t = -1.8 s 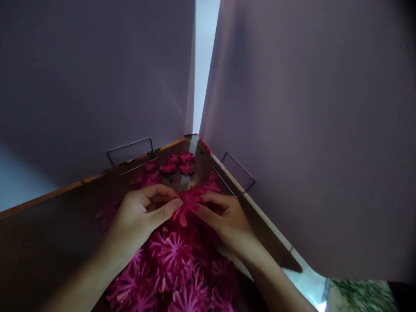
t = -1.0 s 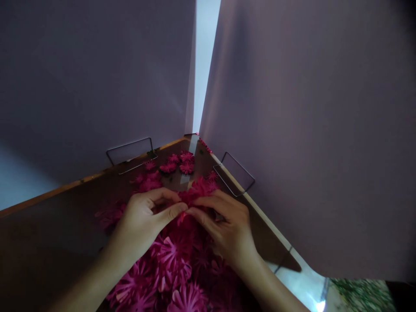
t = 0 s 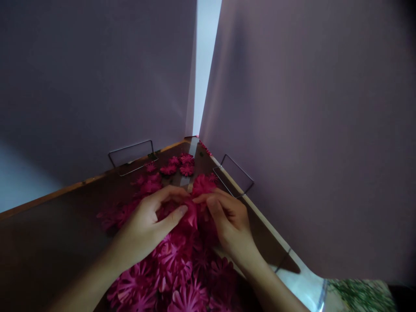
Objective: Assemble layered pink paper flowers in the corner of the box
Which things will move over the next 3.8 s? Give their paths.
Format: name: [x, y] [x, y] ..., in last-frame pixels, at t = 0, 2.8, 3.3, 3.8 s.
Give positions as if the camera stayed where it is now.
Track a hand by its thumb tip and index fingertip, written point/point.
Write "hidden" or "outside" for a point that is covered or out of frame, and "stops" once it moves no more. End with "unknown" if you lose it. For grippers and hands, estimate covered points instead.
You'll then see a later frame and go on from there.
left hand: [188, 206]/[190, 196] [179, 196]/[180, 190] [171, 190]/[176, 185] [140, 178]/[141, 175]

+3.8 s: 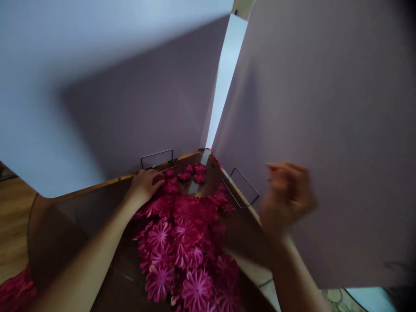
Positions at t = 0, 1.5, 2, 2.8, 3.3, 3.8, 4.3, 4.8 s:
stack of pink paper flower layers: [200, 179] [200, 179] [200, 179] [199, 179] [201, 186] [230, 173] [242, 171] [241, 172]
left hand: [164, 180]/[164, 178] [172, 180]/[171, 184] [172, 180]/[172, 184] [174, 180]/[176, 181] [171, 176]/[172, 181] [175, 172]/[173, 173] [189, 182]/[189, 181] [188, 182]/[183, 178]

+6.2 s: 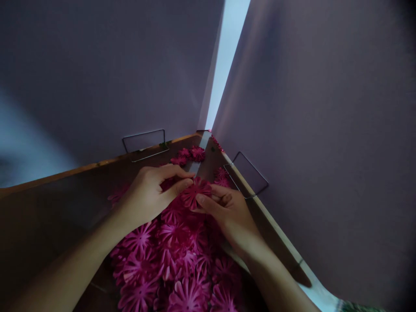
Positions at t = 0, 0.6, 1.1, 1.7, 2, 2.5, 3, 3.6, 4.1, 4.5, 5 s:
stack of pink paper flower layers: [196, 192] [197, 180] [200, 188] [199, 204] [199, 203] [195, 199] [197, 201] [210, 181] [208, 185] [207, 188] [208, 192]
left hand: [192, 181]/[193, 178] [186, 176]/[186, 172] [197, 185]/[195, 191] [198, 201]/[192, 211] [198, 199]/[191, 212] [200, 184]/[203, 190] [199, 183]/[200, 180] [203, 202]/[209, 190] [199, 191]/[208, 178] [195, 187]/[207, 181] [210, 203]/[202, 198]
right hand: [196, 197]/[190, 187] [204, 191]/[198, 177] [200, 193]/[201, 183] [202, 206]/[201, 199] [205, 202]/[198, 199] [198, 196]/[199, 197] [202, 202]/[202, 197] [209, 188]/[205, 200] [205, 189]/[204, 203] [216, 187]/[226, 214] [209, 194]/[208, 201]

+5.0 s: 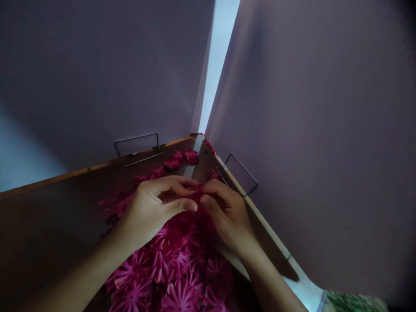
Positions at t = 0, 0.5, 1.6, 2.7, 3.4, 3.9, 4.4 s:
left hand: [200, 204]/[193, 200] [199, 202]/[194, 198] [196, 191]/[198, 188] [191, 185]/[197, 184] [200, 206]/[203, 191] stops
right hand: [199, 195]/[199, 202] [200, 196]/[201, 204] [193, 195]/[195, 199] [198, 195]/[193, 196] [199, 195]/[200, 195] [204, 193]/[203, 197] [205, 190]/[204, 191]

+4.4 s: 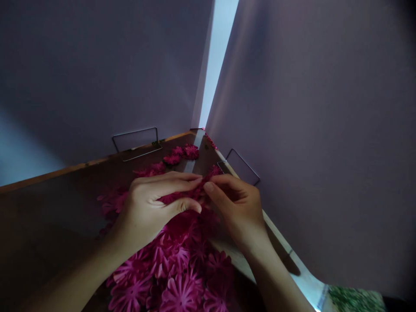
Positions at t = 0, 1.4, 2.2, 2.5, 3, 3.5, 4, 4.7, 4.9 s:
stack of pink paper flower layers: [202, 188] [202, 188] [203, 184] [206, 189] [204, 191] [200, 190] [196, 185] [196, 181] [194, 179]
left hand: [202, 203]/[202, 186] [201, 199]/[199, 188] [187, 201]/[203, 192] [199, 202]/[210, 193] [205, 193]/[206, 184] [199, 193]/[198, 195] [193, 191]/[188, 198] [187, 191]/[189, 196] [186, 191]/[187, 198]
right hand: [205, 184]/[204, 185] [207, 185]/[206, 186] [208, 187]/[202, 184] [213, 187]/[208, 189] [205, 198]/[205, 198] [199, 201]/[200, 201] [198, 196]/[199, 190] [199, 190]/[193, 191] [200, 194]/[193, 189]

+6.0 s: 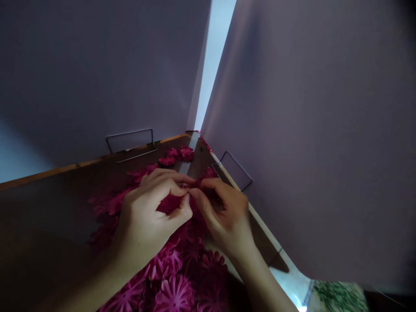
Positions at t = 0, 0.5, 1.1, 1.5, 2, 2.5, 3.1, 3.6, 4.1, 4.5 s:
stack of pink paper flower layers: [194, 185] [195, 187] [190, 188] [191, 182] [186, 184] [184, 198] [187, 197] [189, 193] [189, 192] [187, 189]
left hand: [187, 196]/[185, 204] [185, 198]/[184, 204] [183, 188]/[177, 186] [180, 182]/[179, 181] [179, 178]/[177, 181] [179, 183]/[185, 188] [174, 190]/[184, 195] [179, 193]/[189, 192] [185, 198]/[190, 195] [175, 192]/[190, 188]
right hand: [194, 194]/[194, 192] [199, 190]/[196, 192] [203, 184]/[199, 183] [200, 187]/[199, 184] [187, 201]/[191, 189] [192, 190]/[187, 177] [194, 189]/[182, 186] [195, 191]/[183, 184] [194, 204]/[184, 184] [189, 206]/[180, 179]

